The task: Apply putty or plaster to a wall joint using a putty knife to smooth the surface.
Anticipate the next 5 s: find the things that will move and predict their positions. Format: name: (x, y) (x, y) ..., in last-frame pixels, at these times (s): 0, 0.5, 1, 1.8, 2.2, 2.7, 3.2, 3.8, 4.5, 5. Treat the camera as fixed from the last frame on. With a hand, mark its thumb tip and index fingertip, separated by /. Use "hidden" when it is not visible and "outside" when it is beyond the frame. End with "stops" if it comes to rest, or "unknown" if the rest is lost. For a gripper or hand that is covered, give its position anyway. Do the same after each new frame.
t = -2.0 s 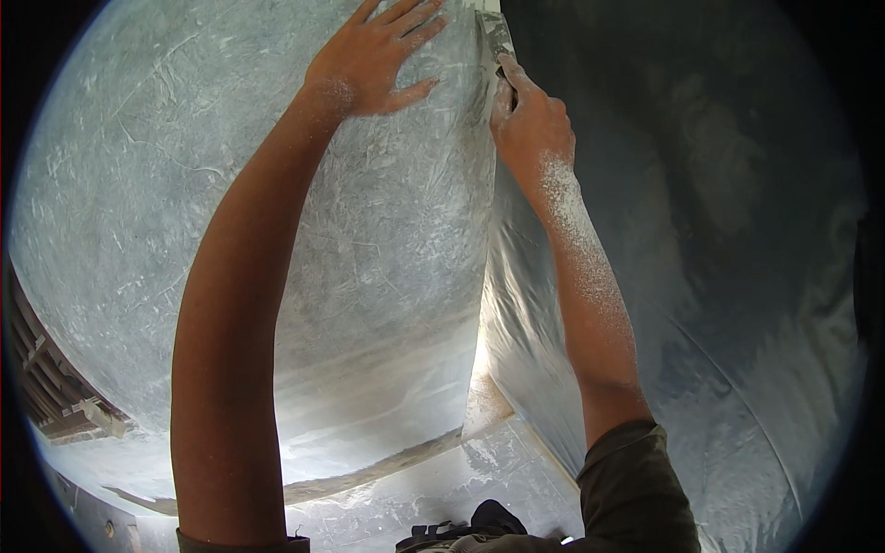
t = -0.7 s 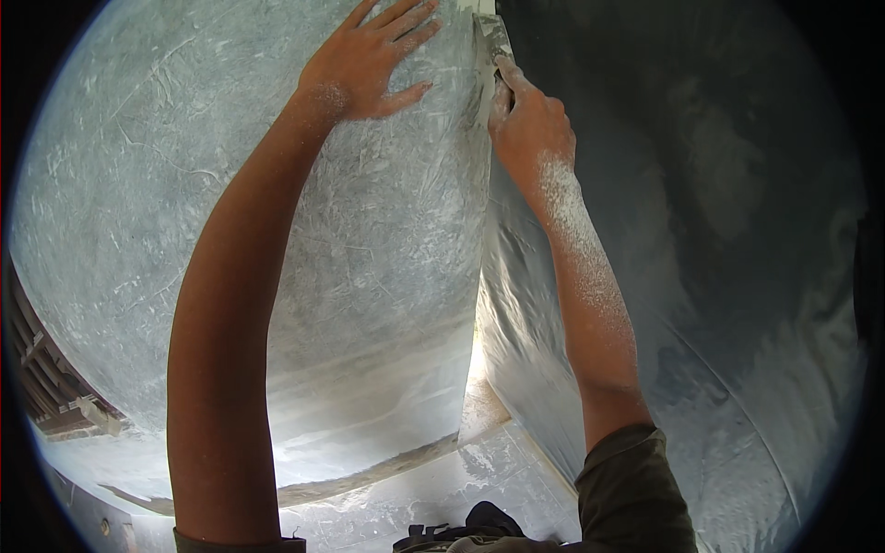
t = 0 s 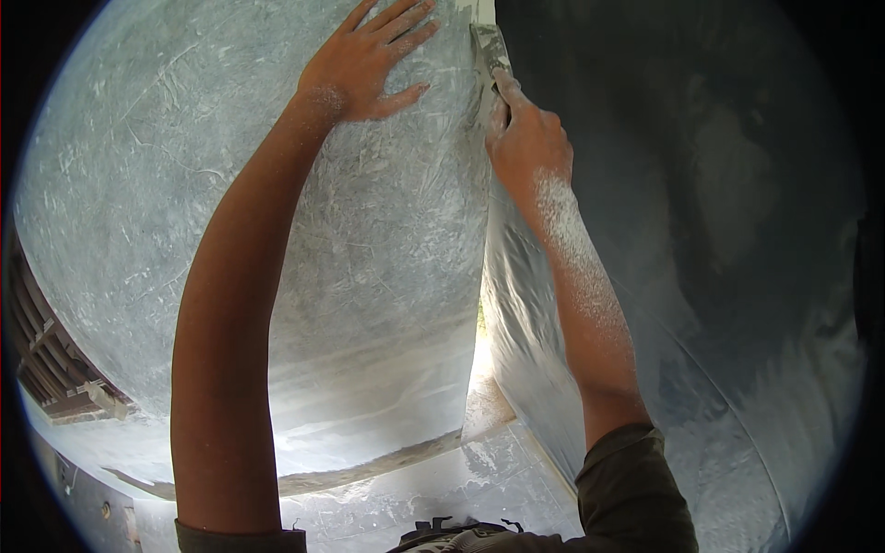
metal putty knife with black and yellow handle: (498, 65) (504, 53) (489, 71) (501, 50) (505, 48) (497, 69) (498, 38) (486, 48) (488, 44) (485, 61)
right hand: (494, 102)/(497, 73) (498, 93)/(496, 64) (492, 109)/(490, 80) (502, 92)/(500, 64) (502, 89)/(499, 59) (499, 103)/(496, 71) (501, 83)/(497, 53) (484, 89)/(479, 60) (487, 82)/(486, 55) (479, 97)/(483, 71)

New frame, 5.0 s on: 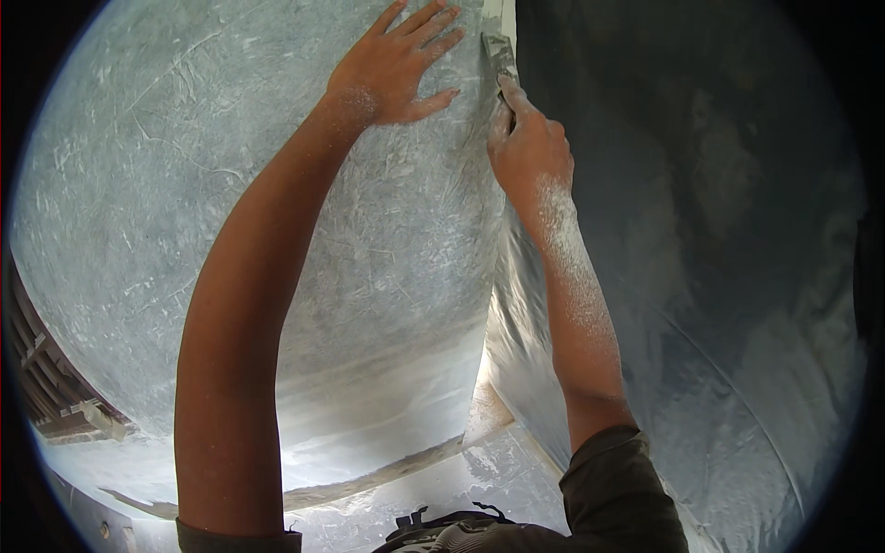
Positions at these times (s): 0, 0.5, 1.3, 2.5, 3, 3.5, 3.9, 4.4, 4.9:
metal putty knife with black and yellow handle: (505, 72) (502, 42) (488, 70) (503, 34) (487, 63) (490, 47) (484, 56) (489, 38) (480, 64)
left hand: (445, 89)/(450, 24) (449, 62)/(453, 10) (446, 58)/(447, 9) (453, 62)/(452, 7) (444, 64)/(443, 10) (444, 61)/(444, 6) (443, 63)/(442, 7) (438, 63)/(436, 5) (438, 62)/(435, 4)
right hand: (500, 106)/(501, 81) (499, 77)/(499, 54) (495, 95)/(494, 73) (502, 68)/(503, 46) (497, 82)/(495, 60) (496, 87)/(493, 62) (492, 88)/(490, 63) (490, 78)/(488, 51) (491, 88)/(489, 64)

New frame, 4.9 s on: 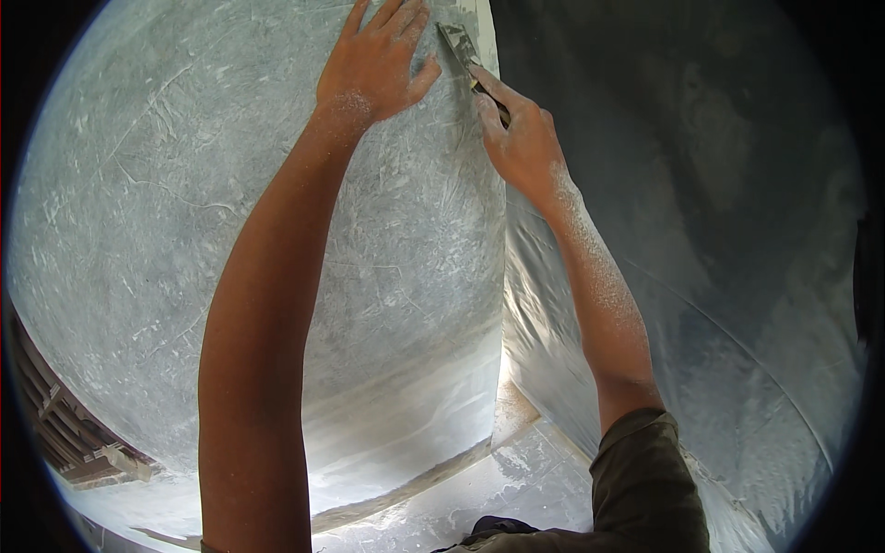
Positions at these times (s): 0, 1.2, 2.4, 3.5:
metal putty knife with black and yellow handle: (470, 64) (478, 38) stops
right hand: (485, 87)/(479, 63) (487, 75)/(481, 50) stops

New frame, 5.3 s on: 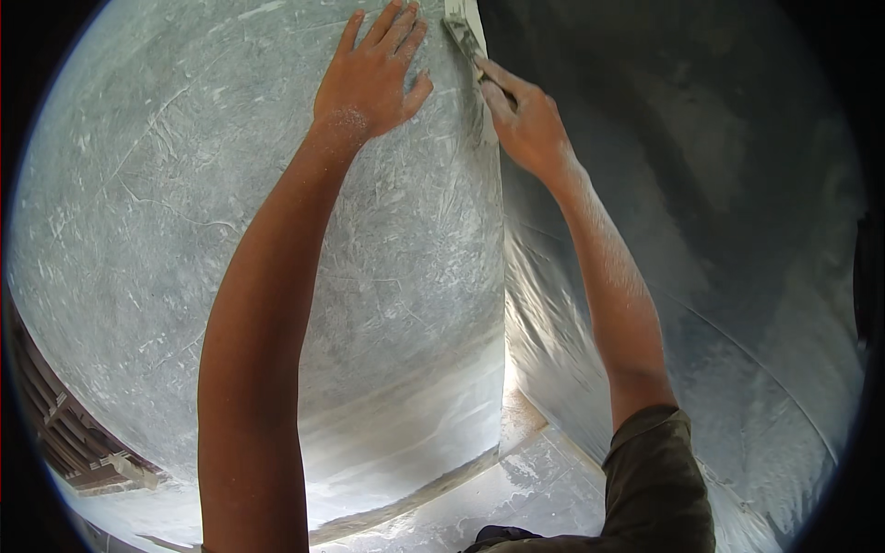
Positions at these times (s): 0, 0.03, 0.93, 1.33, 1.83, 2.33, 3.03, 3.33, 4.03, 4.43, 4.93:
metal putty knife with black and yellow handle: (476, 57) (476, 50) (471, 68) (477, 48) (464, 66) (464, 50) (457, 55) (452, 41) (453, 69) (458, 60) (462, 51)
left hand: (422, 79)/(415, 21) (423, 79)/(415, 21) (430, 67)/(426, 2) (419, 76)/(412, 20) (428, 69)/(413, 15) (413, 69)/(406, 14) (396, 72)/(388, 17) stops
right hand: (489, 90)/(483, 64) (490, 85)/(483, 59) (482, 92)/(476, 66) (486, 78)/(483, 52) (476, 96)/(471, 68) (474, 85)/(469, 58) (466, 92)/(458, 65) (463, 75)/(456, 49) (460, 101)/(454, 73) (462, 92)/(459, 66) (466, 88)/(462, 65)

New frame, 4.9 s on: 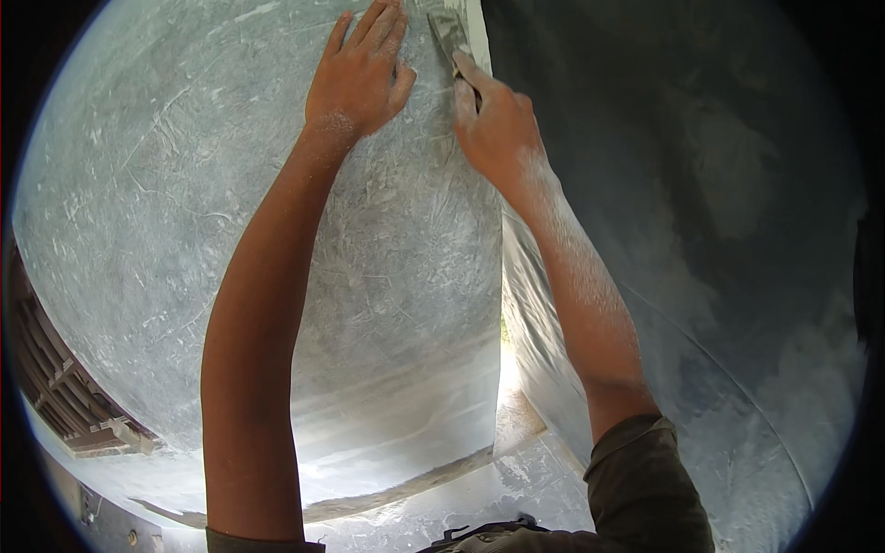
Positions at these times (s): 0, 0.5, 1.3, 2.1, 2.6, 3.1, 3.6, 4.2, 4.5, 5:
metal putty knife with black and yellow handle: (459, 51) (470, 56) (470, 37) (463, 56) (465, 68) (461, 27) (425, 59) (423, 46) (407, 38) (413, 50)
left hand: (396, 67)/(391, 16) (398, 69)/(393, 19) (397, 69)/(396, 18) (394, 74)/(391, 20) (395, 70)/(401, 18) (398, 71)/(395, 17) (390, 55)/(383, 19) (432, 53)/(401, 42) (416, 48)/(389, 28) (427, 70)/(401, 46)
right hand: (461, 90)/(460, 65) (472, 88)/(470, 63) (477, 73)/(473, 45) (466, 95)/(466, 67) (469, 100)/(465, 74) (462, 67)/(461, 34) (420, 62)/(416, 31) (419, 43)/(408, 24) (462, 63)/(490, 22) (450, 85)/(484, 49)

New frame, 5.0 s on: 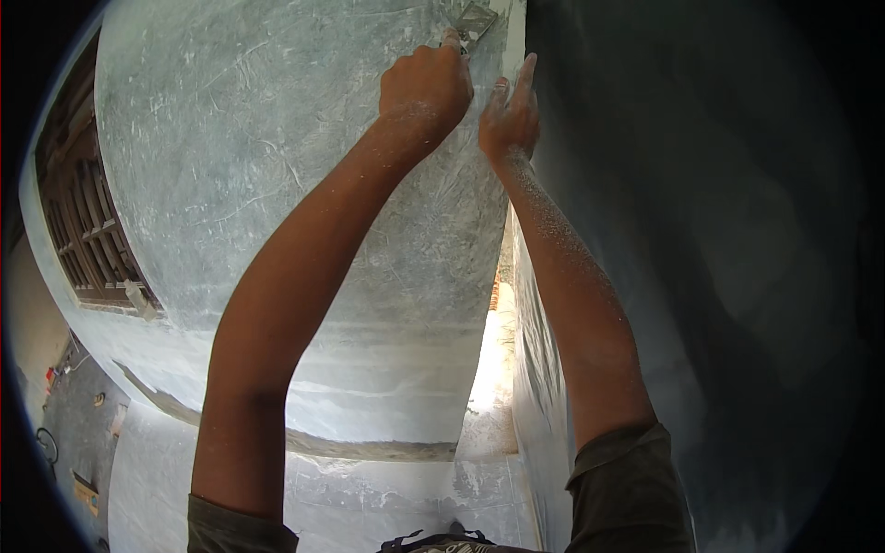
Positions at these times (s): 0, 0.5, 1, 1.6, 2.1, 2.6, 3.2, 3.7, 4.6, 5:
metal putty knife with black and yellow handle: (458, 44) (465, 44) (469, 45) (474, 41) (474, 49) (477, 56) (479, 44) (476, 56) (463, 47) (465, 50)
left hand: (464, 64)/(451, 39) (477, 68)/(460, 42) (481, 72)/(461, 44) (497, 76)/(463, 43) (501, 83)/(463, 45) (498, 98)/(461, 60) (506, 81)/(468, 41) (496, 95)/(464, 60) (473, 80)/(448, 49) (478, 74)/(453, 50)
right hand: (498, 83)/(537, 57) (500, 87)/(539, 59) (498, 88)/(538, 60) (497, 87)/(537, 58) (494, 86)/(536, 59) (476, 92)/(531, 62) (480, 91)/(527, 61) (472, 98)/(528, 64) (457, 96)/(502, 50) (459, 86)/(481, 45)

